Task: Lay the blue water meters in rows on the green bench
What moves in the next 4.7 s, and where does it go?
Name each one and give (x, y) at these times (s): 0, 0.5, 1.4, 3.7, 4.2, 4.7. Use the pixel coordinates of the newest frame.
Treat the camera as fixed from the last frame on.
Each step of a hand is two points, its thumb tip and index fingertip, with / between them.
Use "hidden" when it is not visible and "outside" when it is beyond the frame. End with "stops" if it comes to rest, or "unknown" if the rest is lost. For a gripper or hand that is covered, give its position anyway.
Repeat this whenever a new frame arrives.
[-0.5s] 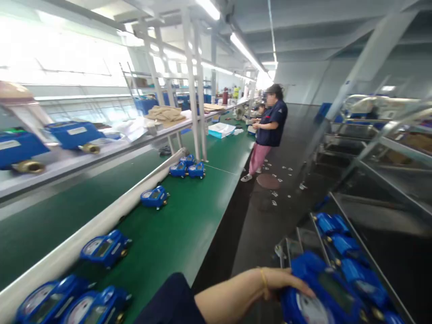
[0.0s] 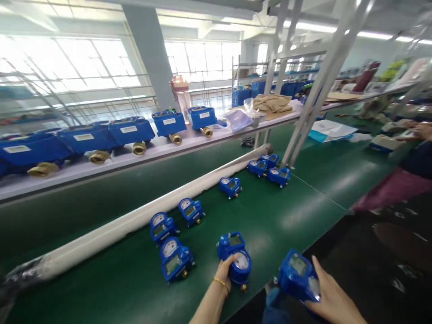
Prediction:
blue water meter: (234, 256) (236, 242) (239, 222) (212, 196) stops
blue water meter: (298, 277) (270, 210) (268, 209) (248, 172) stops
right hand: (309, 295)/(314, 258) (279, 210)/(266, 216) (266, 210)/(265, 197) (217, 198)/(219, 192) (247, 218)/(242, 213) (373, 300)/(364, 294)

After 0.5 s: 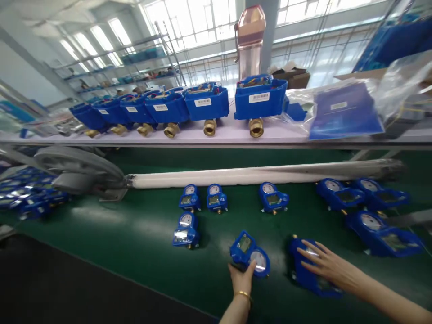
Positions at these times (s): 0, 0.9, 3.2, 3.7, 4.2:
blue water meter: (239, 265) (255, 248) (243, 197) stops
blue water meter: (312, 266) (309, 263) (311, 194) stops
right hand: (328, 276)/(299, 266) (304, 259)/(318, 241) (247, 202)/(255, 195) (269, 251)/(267, 238) outside

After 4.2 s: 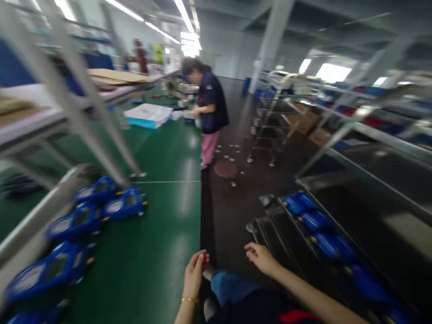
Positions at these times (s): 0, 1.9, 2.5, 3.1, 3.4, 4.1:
blue water meter: hidden (236, 253) outside outside outside outside
blue water meter: hidden hidden (212, 244) (151, 256) (150, 259) (135, 243)
left hand: (207, 255)/(208, 254) (237, 248)/(230, 246) outside/(160, 322) outside outside outside

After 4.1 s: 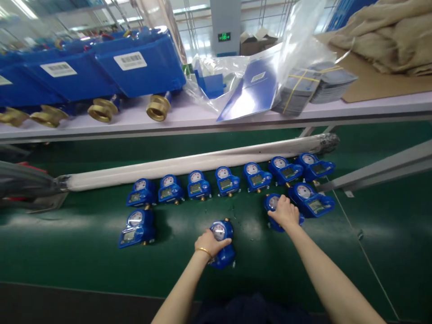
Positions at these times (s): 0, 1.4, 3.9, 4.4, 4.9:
blue water meter: (221, 243) (241, 216) hidden (244, 218) (244, 218)
left hand: (229, 238)/(210, 232) (233, 206)/(230, 207) unknown
right hand: (270, 211)/(281, 198) (241, 219)/(247, 212) unknown

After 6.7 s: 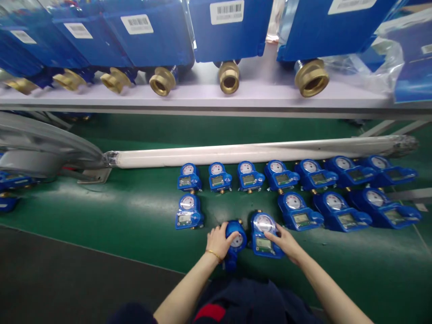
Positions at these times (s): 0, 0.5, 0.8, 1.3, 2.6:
blue water meter: (234, 243) (226, 225) (230, 225) (230, 224) (229, 212)
blue water meter: (266, 235) (260, 222) (258, 219) (258, 213) (259, 211)
left hand: (237, 231)/(228, 223) (215, 210)/(219, 215) (217, 215)/(217, 216) (220, 220)/(219, 217) (220, 209)/(220, 207)
right hand: (265, 231)/(266, 222) (259, 220)/(271, 208) (252, 231)/(269, 213) (253, 226)/(268, 209) (230, 224)/(240, 209)

